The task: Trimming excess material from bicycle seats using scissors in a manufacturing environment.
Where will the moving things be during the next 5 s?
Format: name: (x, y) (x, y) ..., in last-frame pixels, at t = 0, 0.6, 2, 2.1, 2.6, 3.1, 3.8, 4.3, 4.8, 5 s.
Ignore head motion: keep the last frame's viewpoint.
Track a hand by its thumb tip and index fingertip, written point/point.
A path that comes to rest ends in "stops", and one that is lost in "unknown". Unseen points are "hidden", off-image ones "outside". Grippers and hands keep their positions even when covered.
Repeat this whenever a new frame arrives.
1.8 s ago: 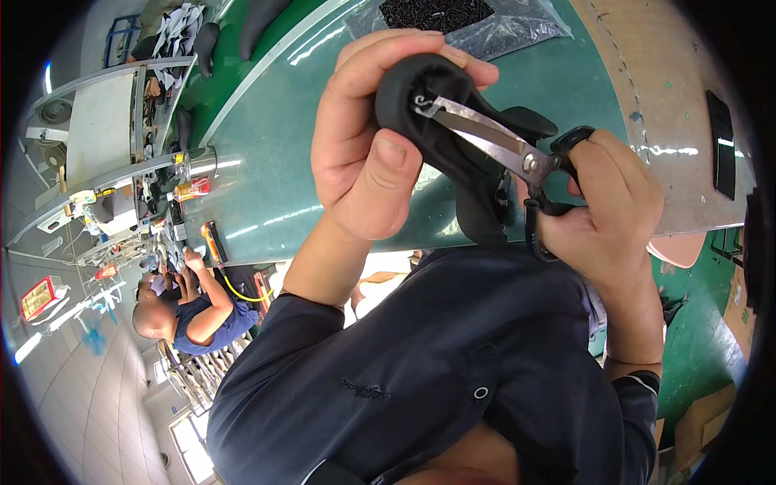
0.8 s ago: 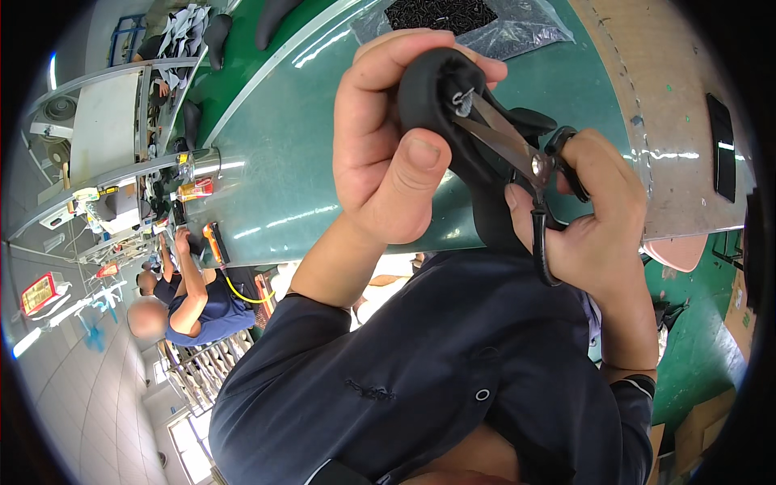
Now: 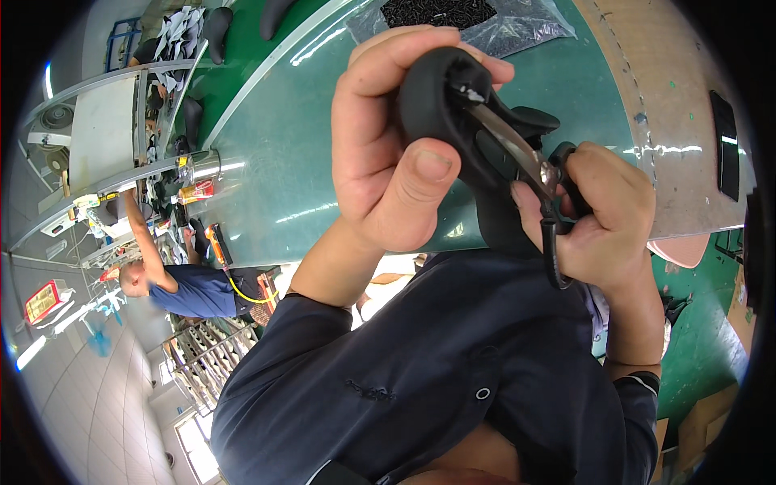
black-handled scissors: (546, 177) (648, 210) (576, 195) (564, 181) (531, 152) (519, 148) (525, 147) (533, 146) (567, 141) (574, 138)
black bicycle seat: (483, 152) (423, 171) (378, 143) (378, 142) (374, 141) (370, 140) (376, 136) (375, 141) (409, 152) (409, 152)
left hand: (440, 168)/(425, 23) (422, 70)/(490, 101) (464, 148)/(466, 139) (468, 151)/(465, 146) (458, 146)/(457, 146) (457, 145)/(455, 145) (459, 146)/(459, 142) (451, 143)/(445, 145) (445, 124)/(441, 116) (456, 149)/(469, 137)
right hand: (528, 185)/(571, 186) (613, 199)/(646, 180) (604, 217)/(621, 201) (597, 203)/(608, 181) (563, 177)/(579, 152) (557, 175)/(574, 147) (566, 165)/(576, 146) (579, 164)/(588, 143) (597, 160)/(609, 135) (600, 158)/(612, 136)

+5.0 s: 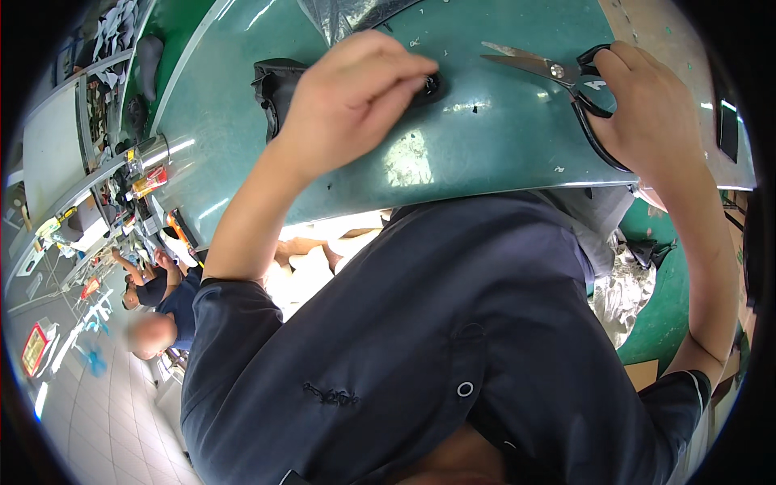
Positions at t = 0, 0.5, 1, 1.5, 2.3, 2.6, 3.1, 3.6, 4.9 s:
black-handled scissors: (558, 72) (551, 86) (561, 24) (648, 21) (662, 32) (666, 47) (681, 57) (666, 34) (616, 110)
black bicycle seat: (297, 91) (309, 91) (324, 96) (300, 105) hidden hidden hidden hidden hidden
black bicycle seat: hidden hidden hidden hidden hidden outside outside (179, 21) (354, 104)
left hand: (412, 86)/(427, 70) (408, 93)/(423, 85) (519, 166)/(546, 151) (423, 139)/(437, 77) outside outside outside (200, 78)/(224, 79) (461, 135)/(476, 109)
right hand: (591, 95)/(606, 72) (588, 112)/(603, 89) (585, 49)/(602, 36) (624, 15)/(641, 44) (634, 34)/(641, 49) (643, 48)/(646, 57) (659, 51)/(655, 62) (641, 29)/(642, 46) (626, 133)/(649, 111)

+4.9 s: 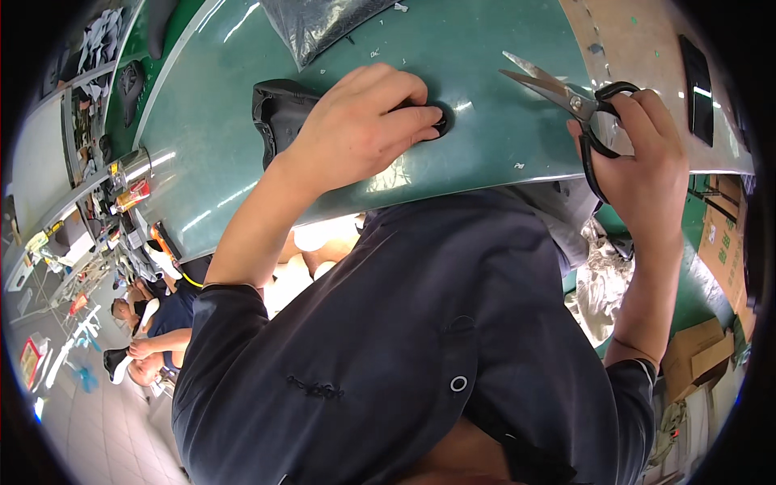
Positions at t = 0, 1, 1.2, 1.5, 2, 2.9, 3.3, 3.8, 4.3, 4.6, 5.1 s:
black-handled scissors: (576, 103) (506, 129) (496, 127) (494, 126) (586, 129) (500, 118) (495, 117) (558, 116) (499, 112) (492, 109) (522, 101)
left hand: (422, 139)/(434, 113) (420, 124)/(427, 119) (419, 128)/(426, 122) (419, 124)/(424, 121) (431, 132)/(438, 108) (414, 121)/(416, 116) (411, 126)/(414, 115) (423, 132)/(429, 112) (410, 121)/(409, 113) (419, 117)/(415, 109) (400, 125)/(393, 121)
right hand: (588, 125)/(610, 101) (549, 146)/(567, 126) (550, 155)/(564, 144) (568, 158)/(575, 146) (614, 150)/(632, 137) (549, 135)/(563, 123) (554, 129)/(561, 117) (595, 130)/(616, 120) (544, 125)/(557, 105) (545, 119)/(554, 99) (568, 126)/(582, 104)

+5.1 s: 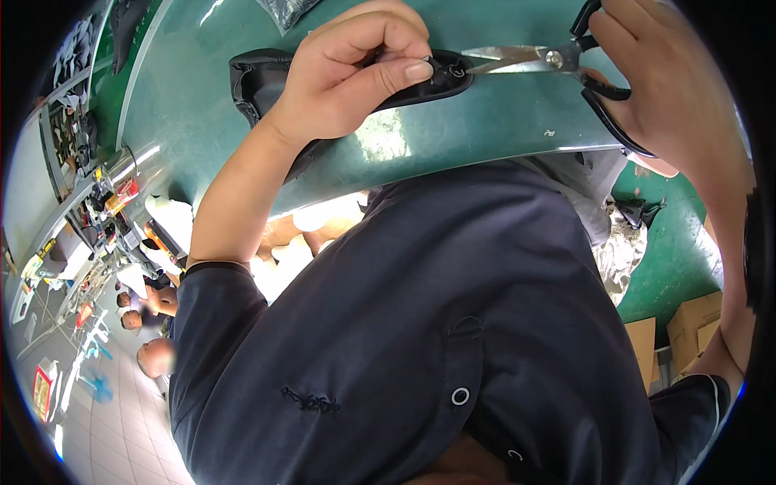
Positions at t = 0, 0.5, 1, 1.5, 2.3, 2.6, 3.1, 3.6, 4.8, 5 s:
black-handled scissors: (554, 58) (520, 61) (542, 57) (506, 64) outside hidden hidden hidden hidden hidden
black bicycle seat: (285, 90) (294, 93) (350, 103) (356, 100) (314, 104) (289, 90) hidden hidden hidden hidden
left hand: (410, 84)/(401, 79) (416, 71)/(410, 68) (396, 62)/(391, 57) (405, 32)/(401, 30) (533, 174)/(593, 135) (409, 121)/(413, 52) unknown
right hand: (606, 91)/(623, 68) (575, 86)/(578, 48) (594, 87)/(610, 56) (565, 82)/(575, 58) outside unknown

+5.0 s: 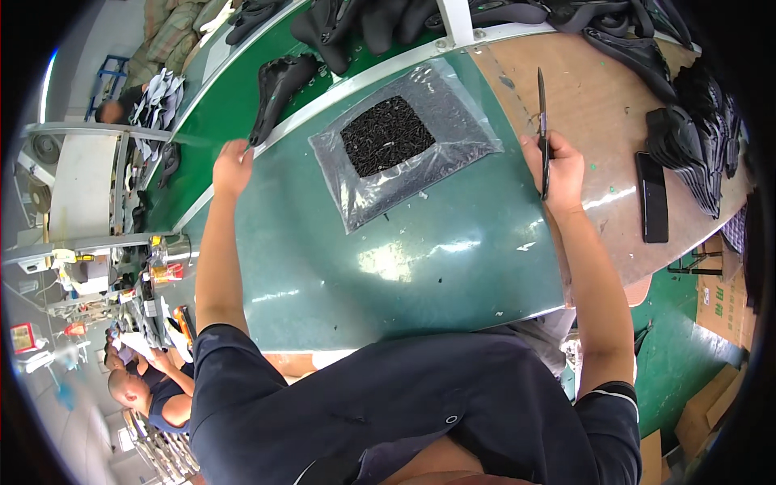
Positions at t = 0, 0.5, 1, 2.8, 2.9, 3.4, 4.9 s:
black-handled scissors: (543, 130) (535, 127) (537, 130) (498, 274) (492, 271) (502, 266) (481, 263)
black bicycle seat: (380, 22) (376, 11) (224, 93) (383, 285) stops
left hand: (249, 149)/(245, 145) (379, 25)/(373, 40) (212, 98)/(200, 91) (436, 268)/(440, 266) (436, 268)/(441, 267) (436, 268)/(440, 264) (431, 261)/(435, 261)
right hand: (520, 138)/(528, 153) (512, 134)/(522, 153) (513, 137)/(520, 151) (529, 292)/(538, 274) (528, 284)/(536, 270) (543, 276)/(549, 267) (535, 270)/(538, 258)

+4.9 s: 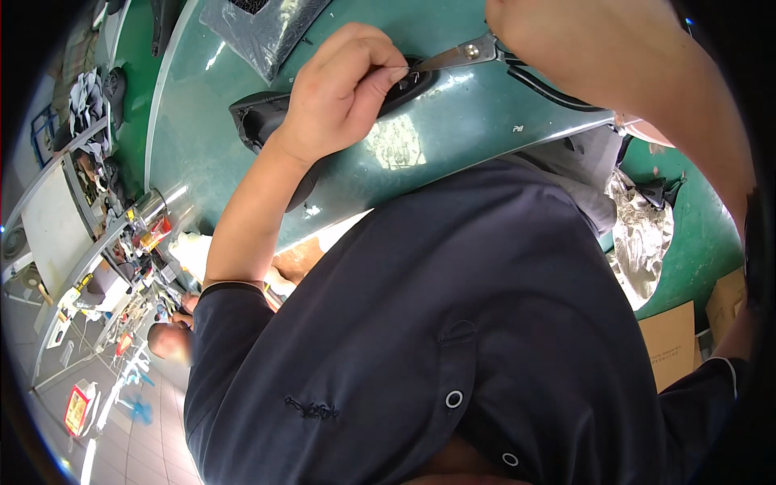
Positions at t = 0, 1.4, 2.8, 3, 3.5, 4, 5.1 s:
black-handled scissors: (472, 51) (488, 28) (472, 41) (479, 47) (472, 48) (464, 26) hidden
black bicycle seat: (285, 121) (314, 133) (317, 141) (318, 133) (313, 132) (313, 130) (302, 130)
strip of black seat cover material: hidden hidden (407, 51) (382, 46) (372, 44) (332, 34) hidden
left hand: (394, 70)/(398, 67) (381, 70)/(374, 71) (395, 56)/(391, 60) (374, 35)/(374, 39) (360, 42)/(366, 40) (274, 17)/(298, 12) (401, 121)/(414, 82)
right hand: (568, 57)/(568, 38) (557, 49)/(544, 4) (517, 28)/(515, 5) (526, 36)/(531, 17) (518, 43)/(512, 15) (512, 22)/(519, 2) outside

